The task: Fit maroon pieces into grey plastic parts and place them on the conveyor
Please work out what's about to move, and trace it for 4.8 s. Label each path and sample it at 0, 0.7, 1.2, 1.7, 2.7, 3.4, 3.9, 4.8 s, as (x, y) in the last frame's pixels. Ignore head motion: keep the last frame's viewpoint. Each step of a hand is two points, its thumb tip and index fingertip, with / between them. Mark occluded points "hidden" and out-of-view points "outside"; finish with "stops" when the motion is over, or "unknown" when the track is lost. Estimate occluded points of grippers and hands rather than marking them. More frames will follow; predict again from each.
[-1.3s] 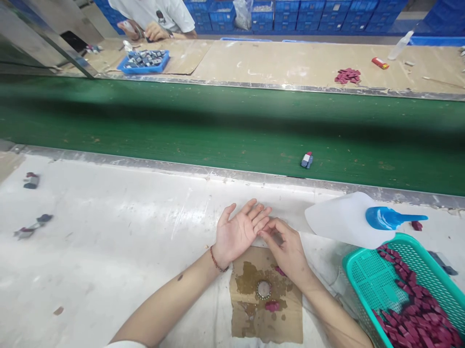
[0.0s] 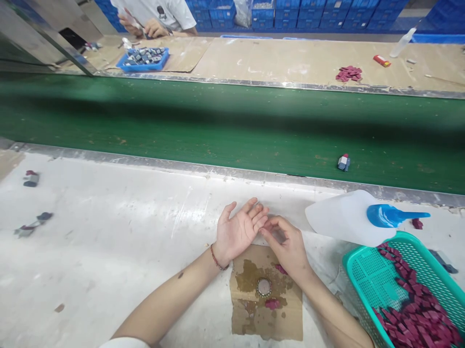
left hand: (240, 202)/(252, 197) (242, 203)/(254, 202) (242, 204)/(254, 203) (243, 203)/(252, 203) (245, 208)/(255, 209) (241, 205)/(248, 205) (241, 204)/(248, 203) (246, 213)/(258, 212)
right hand: (263, 228)/(263, 230) (263, 229)/(265, 234) (265, 227)/(263, 232) (262, 229)/(266, 227) (259, 227)/(270, 226) (260, 226)/(268, 228) (260, 226)/(265, 222) (260, 226)/(269, 221)

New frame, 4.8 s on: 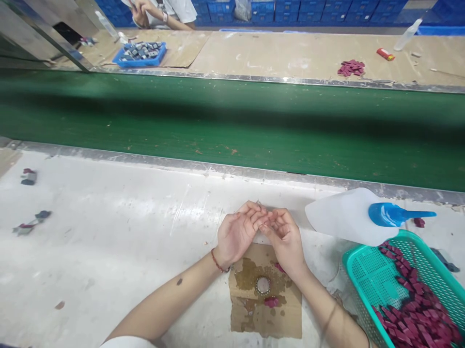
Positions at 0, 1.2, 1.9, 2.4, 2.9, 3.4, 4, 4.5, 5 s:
left hand: (245, 211)/(257, 210) (233, 202)/(246, 202) (235, 200)/(246, 205) (234, 199)/(243, 208) (237, 199)/(244, 205) (242, 201)/(250, 204) stops
right hand: (258, 224)/(269, 219) (259, 226)/(258, 226) (259, 227)/(258, 231) (259, 226)/(257, 235) (259, 224)/(256, 234) (264, 223)/(261, 237) (260, 225)/(260, 224) (261, 225)/(263, 232) (264, 225)/(262, 227)

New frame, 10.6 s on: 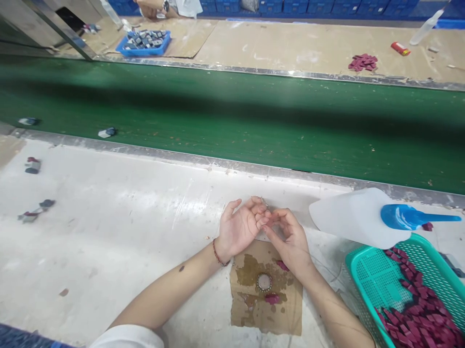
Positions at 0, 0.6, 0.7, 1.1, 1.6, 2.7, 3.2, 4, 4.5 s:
left hand: (246, 198)/(253, 201) (248, 198)/(254, 202) (247, 200)/(255, 203) (251, 207)/(262, 209) (242, 198)/(252, 199) (248, 206)/(260, 207) (252, 213)/(263, 211) (242, 199)/(250, 198) (245, 199)/(253, 200)
right hand: (264, 225)/(268, 221) (259, 223)/(270, 224) (259, 224)/(272, 226) (260, 223)/(277, 233) (261, 225)/(269, 224) (261, 223)/(273, 233) (266, 224)/(273, 236) (264, 222)/(269, 221) (265, 222)/(268, 224)

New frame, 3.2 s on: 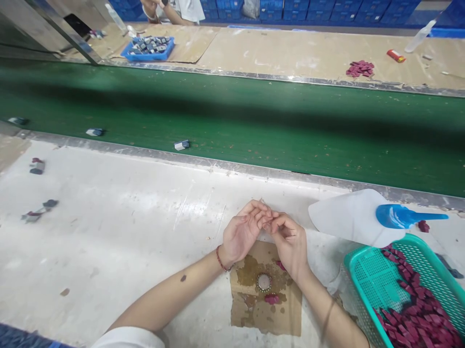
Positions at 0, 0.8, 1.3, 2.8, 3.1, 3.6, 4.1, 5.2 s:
grey plastic part: (182, 145) (182, 145) (182, 145) (182, 145) (182, 145) (182, 145) (289, 164) (246, 232)
left hand: (253, 213)/(264, 212) (243, 200)/(250, 199) (246, 200)/(253, 201) (243, 201)/(253, 201) (239, 200)/(250, 199) (253, 198)/(261, 201) (290, 168)/(290, 164) (256, 234)/(261, 227)
right hand: (266, 225)/(273, 236) (264, 222)/(269, 221) (265, 223)/(268, 224) (267, 220)/(271, 219) (265, 221)/(264, 217) (269, 226)/(268, 226) (404, 278)/(392, 263) (267, 284)/(269, 296)

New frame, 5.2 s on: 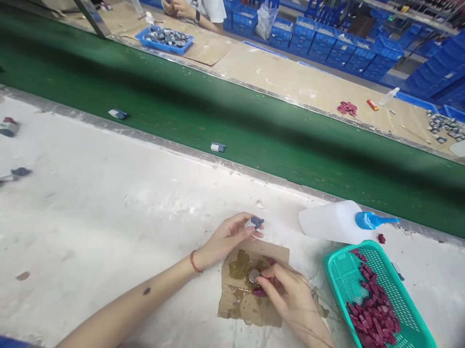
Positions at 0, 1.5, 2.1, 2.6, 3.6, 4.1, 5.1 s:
grey plastic part: (254, 223) (248, 232) (251, 237) (259, 222) (302, 178) (286, 168) (286, 168)
grey plastic part: (217, 147) (217, 147) (217, 147) (217, 147) (217, 147) (241, 214) (235, 236)
small maroon piece: (259, 278) (263, 240) (261, 242) (269, 225) (309, 180) (293, 173) (293, 173)
small maroon piece: hidden hidden hidden hidden (337, 291) (264, 274) (266, 254)
left hand: (258, 228)/(261, 223) (258, 243)/(261, 230) (259, 248)/(262, 236) (260, 225)/(263, 219) (299, 179)/(302, 181) (251, 198)/(245, 214) (249, 245)/(244, 236)
right hand: (260, 275)/(260, 286) (269, 241)/(267, 241) (264, 244)/(261, 246) (327, 277)/(317, 272) (341, 294)/(336, 287) (266, 275)/(259, 275) (268, 253)/(265, 252)

